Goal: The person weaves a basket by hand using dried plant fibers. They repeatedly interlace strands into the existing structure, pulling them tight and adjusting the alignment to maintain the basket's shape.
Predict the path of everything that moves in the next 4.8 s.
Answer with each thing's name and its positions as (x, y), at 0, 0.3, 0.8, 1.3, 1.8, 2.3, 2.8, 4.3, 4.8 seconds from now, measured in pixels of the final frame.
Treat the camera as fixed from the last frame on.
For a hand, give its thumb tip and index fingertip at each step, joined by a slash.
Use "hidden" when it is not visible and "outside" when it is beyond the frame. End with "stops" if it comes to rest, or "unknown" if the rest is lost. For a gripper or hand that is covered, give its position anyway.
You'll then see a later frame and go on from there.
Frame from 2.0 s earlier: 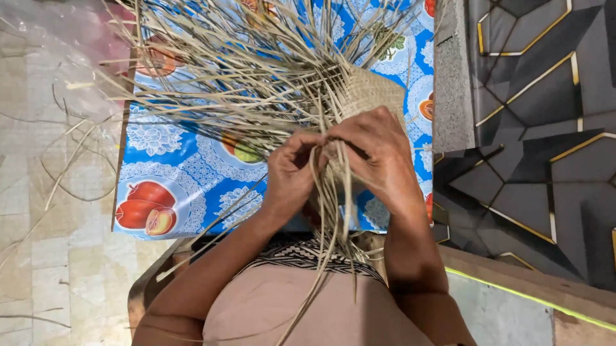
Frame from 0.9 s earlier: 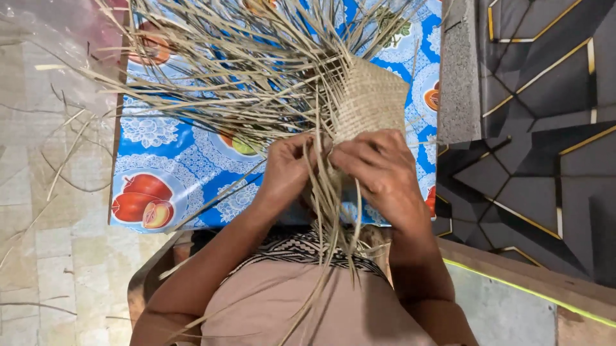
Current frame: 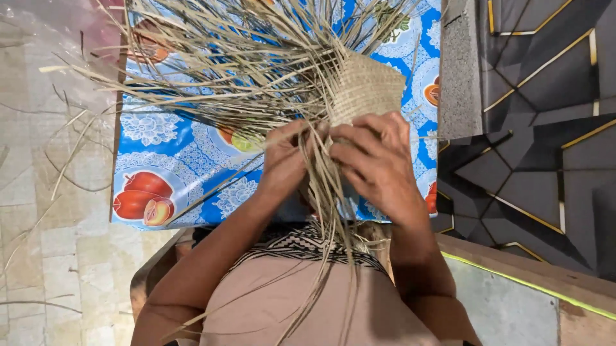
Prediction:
partly woven straw basket with loose strands: (358, 98) (368, 73) (351, 76) (362, 92) (363, 104) (359, 86) (365, 94) (361, 81) (365, 86)
left hand: (328, 130)/(323, 142) (342, 88)/(341, 94) (331, 20)/(317, 28) (251, 12)/(239, 38) (298, 155)/(311, 110) (295, 131)/(297, 95) outside (327, 126)/(316, 120) (323, 131)/(331, 127)
right hand: (334, 155)/(329, 146) (315, 159)/(338, 87) (480, 31)/(488, 76) (447, 168)/(473, 163) (346, 179)/(386, 154) (370, 48)/(395, 11) (343, 150)/(394, 103) (337, 131)/(332, 121) (310, 144)/(309, 128)

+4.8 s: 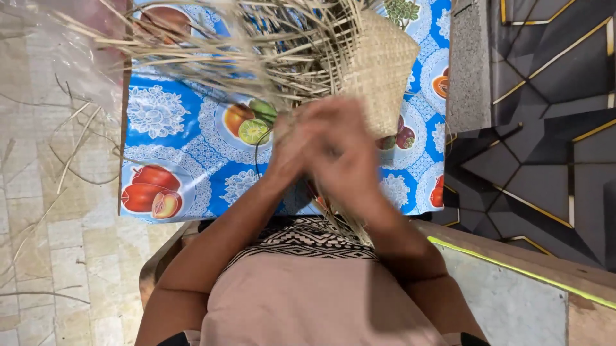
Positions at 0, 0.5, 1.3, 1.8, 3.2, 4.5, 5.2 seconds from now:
partly woven straw basket with loose strands: (371, 69) (360, 58) (369, 69) (357, 85) (368, 65) (366, 82) (366, 81)
left hand: (327, 117)/(335, 112) (330, 120)/(329, 109) (320, 119)/(317, 115) (317, 110)/(317, 122) (329, 111)/(323, 125) (312, 134)/(318, 131) (315, 133)/(324, 127)
right hand: (313, 129)/(313, 113) (338, 98)/(329, 93) (290, 128)/(299, 111) (397, 16)/(389, 13) (346, 101)/(335, 91) (350, 156)/(362, 136) (331, 141)/(328, 133)

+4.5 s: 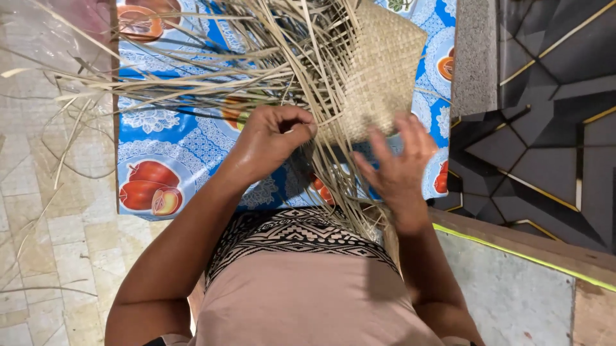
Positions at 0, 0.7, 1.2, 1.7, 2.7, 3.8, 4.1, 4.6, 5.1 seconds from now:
partly woven straw basket with loose strands: (371, 69) (371, 69) (377, 68) (377, 63) (383, 63) (385, 59) (384, 61) (381, 71) (390, 67)
left hand: (314, 126)/(320, 123) (318, 125)/(327, 119) (322, 127)/(331, 122) (322, 138)/(331, 124) (334, 124)/(337, 122) (334, 125)/(337, 124) (334, 120)/(331, 117) (329, 119)/(330, 120) (341, 118)/(340, 130)
right hand: (354, 147)/(367, 126) (335, 133)/(331, 125) (341, 138)/(330, 132) (332, 120)/(332, 115) (340, 131)/(324, 117) (332, 105)/(323, 98) (345, 116)/(342, 105) (342, 145)/(336, 141) (326, 80)/(317, 67)

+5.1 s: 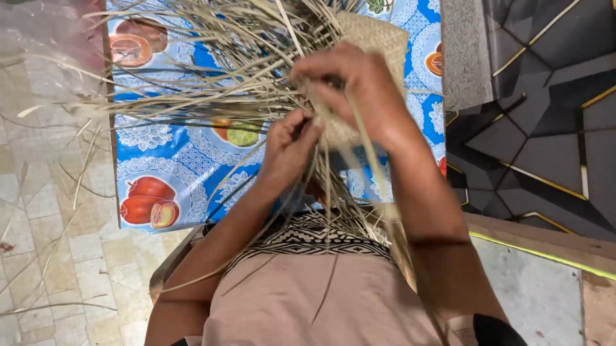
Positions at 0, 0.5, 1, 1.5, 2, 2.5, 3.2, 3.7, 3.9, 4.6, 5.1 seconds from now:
partly woven straw basket with loose strands: (364, 67) (358, 66) (359, 71) (353, 67) (357, 72) (353, 68) (353, 76) (361, 81) (359, 78) (359, 73) (352, 79)
left hand: (323, 121)/(324, 133) (316, 111)/(319, 111) (316, 115)/(319, 116) (321, 120)/(319, 121) (323, 121)/(325, 128) (321, 120)/(322, 112) (321, 111)/(323, 119) (338, 119)/(334, 120) (340, 114)/(333, 117) (332, 104)/(319, 68) (286, 91)/(294, 75)
right hand: (302, 86)/(290, 74) (328, 126)/(322, 120) (330, 134)/(316, 134) (331, 98)/(317, 85) (338, 115)/(323, 121) (311, 107)/(311, 100) (300, 208)/(299, 186) (361, 170)/(354, 166) (351, 131)/(343, 122) (287, 151)/(284, 152) (257, 219)/(225, 230)

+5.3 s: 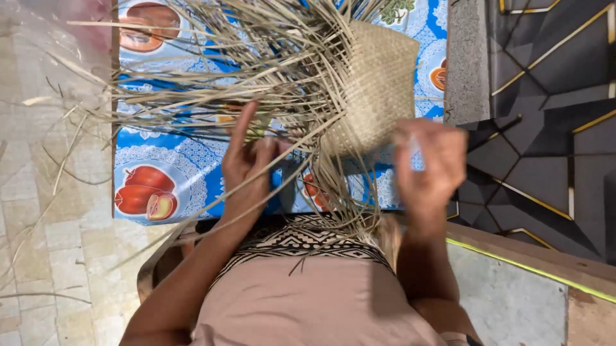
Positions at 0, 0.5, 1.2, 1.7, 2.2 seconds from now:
left hand: (275, 139)/(255, 100) (226, 184)/(218, 185) (317, 126)/(320, 123) (324, 132)/(327, 130) (314, 136)/(325, 131)
right hand: (395, 143)/(394, 132) (380, 155)/(420, 127) (359, 150)/(390, 135) (330, 143)/(323, 135) (326, 127)/(323, 117)

